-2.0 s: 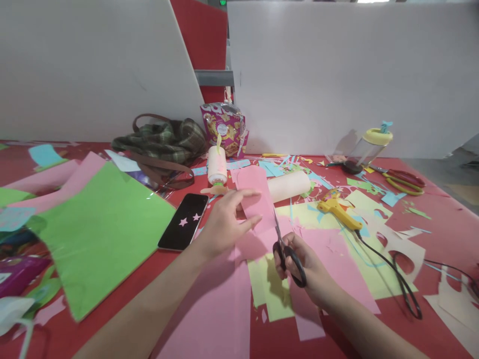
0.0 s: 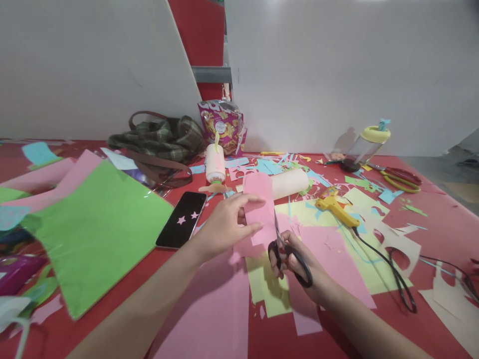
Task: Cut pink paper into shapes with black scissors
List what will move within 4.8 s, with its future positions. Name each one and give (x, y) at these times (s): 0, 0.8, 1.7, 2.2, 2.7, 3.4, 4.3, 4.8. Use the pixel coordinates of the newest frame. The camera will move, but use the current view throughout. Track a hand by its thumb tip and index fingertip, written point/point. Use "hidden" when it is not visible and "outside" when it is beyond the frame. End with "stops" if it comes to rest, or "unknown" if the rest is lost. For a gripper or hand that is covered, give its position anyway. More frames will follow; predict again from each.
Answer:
small rectangular piece of pink paper: (260, 206) (259, 207) (258, 207) (263, 212) (265, 217) (264, 217) (265, 217) (268, 222)
left hand: (261, 223)/(264, 204) (260, 223)/(263, 202) (260, 222)/(262, 202) (261, 228)/(266, 208) (265, 234)/(269, 211) (264, 233)/(269, 211) (265, 233)/(269, 209) (268, 238)/(272, 212)
right hand: (289, 255)/(284, 254) (285, 253)/(287, 252) (278, 253)/(287, 250) (287, 252)/(286, 249) (286, 250)/(285, 247) (283, 250)/(286, 248) (280, 250)/(288, 249) (287, 246)/(286, 247)

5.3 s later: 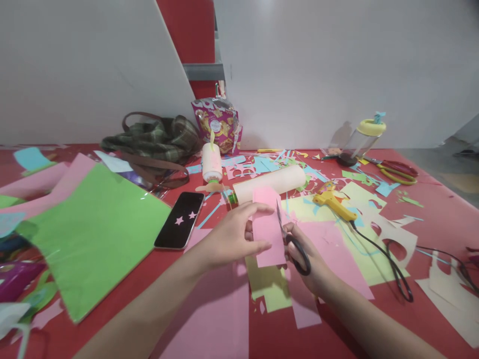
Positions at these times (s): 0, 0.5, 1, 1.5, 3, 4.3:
small rectangular piece of pink paper: (268, 225) (269, 227) (270, 226) (272, 230) (275, 234) (273, 240)
left hand: (269, 243)/(274, 215) (272, 243)/(275, 213) (272, 241)/(276, 212) (275, 249)/(279, 216) (280, 253)/(282, 219) (275, 260)/(282, 224)

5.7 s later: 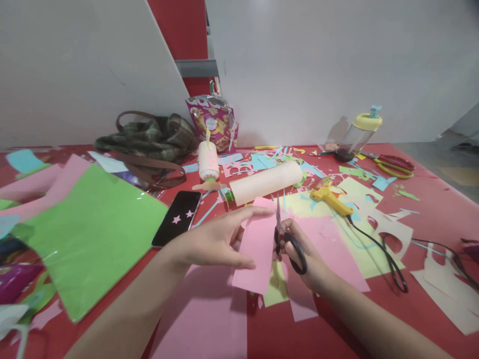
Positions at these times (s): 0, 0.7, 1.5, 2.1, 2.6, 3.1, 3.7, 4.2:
black-handled scissors: (282, 236) (283, 234) (280, 235) (276, 240) (288, 230) (287, 229) (278, 238) (273, 244)
small rectangular piece of pink paper: (257, 245) (259, 245) (252, 246) (232, 251) (251, 278) (249, 261) (235, 239) (230, 247)
left hand: (255, 267)/(271, 215) (257, 268)/(273, 215) (250, 267)/(270, 216) (227, 270)/(255, 222) (245, 299)/(280, 249) (263, 246)/(262, 237) (250, 220)/(237, 234) (248, 219)/(229, 230)
right hand: (287, 246)/(285, 240) (287, 242)/(286, 239) (283, 243)/(285, 240) (276, 249)/(284, 241) (277, 244)/(292, 229) (278, 240)/(292, 232) (274, 245)/(284, 241) (274, 254)/(275, 245)

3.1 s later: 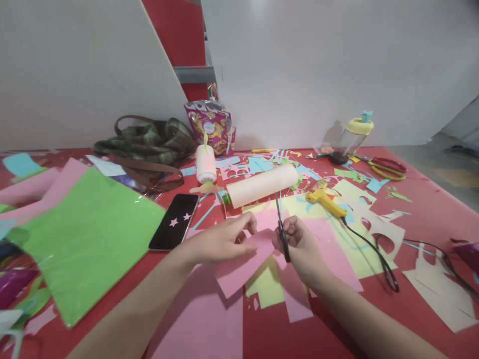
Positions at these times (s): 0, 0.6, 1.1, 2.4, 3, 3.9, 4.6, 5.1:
black-handled scissors: (282, 231) (272, 240) (268, 246) (268, 246) (266, 249) (263, 253) (271, 241) (276, 241)
small rectangular piece of pink paper: (244, 262) (231, 241) (225, 249) (227, 251) (222, 252) (212, 255) (215, 255) (234, 272)
left hand: (258, 248)/(257, 239) (246, 222)/(232, 236) (244, 221)/(225, 233) (245, 222)/(229, 233) (243, 223)/(222, 234) (238, 228)/(215, 234) (241, 230)/(221, 237) (259, 250)/(244, 259)
right hand: (273, 242)/(286, 233) (268, 246)/(279, 242) (268, 256)/(270, 246) (272, 255)/(272, 251) (268, 259)/(272, 253) (266, 265)/(272, 254) (273, 252)/(278, 243) (264, 258)/(279, 238)

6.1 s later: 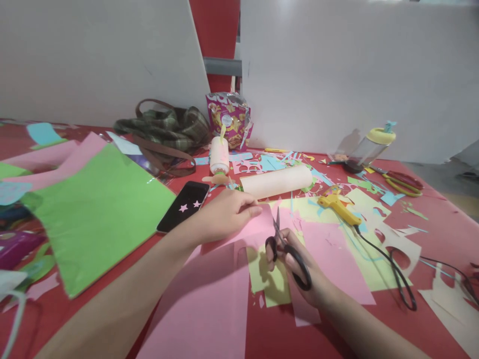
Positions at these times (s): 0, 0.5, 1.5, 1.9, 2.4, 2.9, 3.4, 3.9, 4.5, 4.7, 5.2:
small rectangular piece of pink paper: (238, 232) (238, 237) (248, 231) (265, 231) (268, 231) (270, 231) (266, 230) (251, 232) (241, 236) (243, 236) (239, 236)
left hand: (261, 209)/(253, 223) (262, 212)/(251, 228) (264, 205)/(255, 220) (272, 206)/(269, 218) (272, 208)/(272, 218) (273, 211)/(274, 219) (272, 208)/(271, 217) (266, 205)/(258, 221) (263, 208)/(253, 225) stops
right hand: (287, 257)/(285, 250) (284, 257)/(284, 253) (285, 253)/(286, 252) (286, 250)/(285, 251) (286, 248)/(282, 249) (284, 249)/(280, 251) (281, 249)/(280, 251) (275, 253)/(279, 254) (282, 259)/(282, 255) (286, 259)/(281, 255) (280, 258)/(283, 256)

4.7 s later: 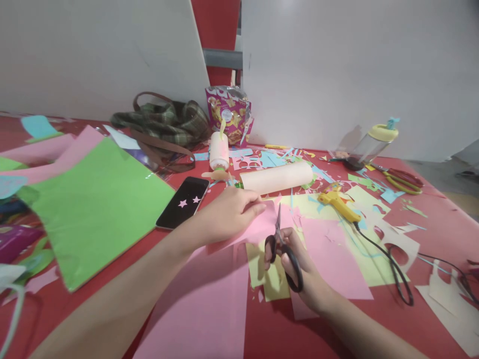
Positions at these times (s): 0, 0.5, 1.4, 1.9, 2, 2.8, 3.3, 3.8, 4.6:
black-handled scissors: (279, 243) (278, 245) (277, 246) (278, 246) (278, 246) (277, 246) (277, 245) (290, 236) (309, 219)
small rectangular piece of pink paper: (242, 231) (238, 232) (234, 231) (236, 234) (236, 234) (235, 235) (234, 234) (245, 242) (264, 222)
left hand: (264, 204)/(254, 221) (262, 205)/(254, 222) (260, 205)/(250, 221) (265, 211)/(253, 224) (264, 211)/(252, 225) (263, 211)/(247, 225) (263, 211)/(247, 225) (271, 229)/(255, 243) (258, 187)/(249, 203)
right hand: (286, 254)/(281, 250) (280, 253)/(283, 252) (277, 254)/(284, 251) (281, 255)/(282, 250) (281, 254)/(282, 251) (277, 253)/(282, 251) (273, 254)/(283, 251) (283, 247)/(294, 239) (294, 228)/(311, 223)

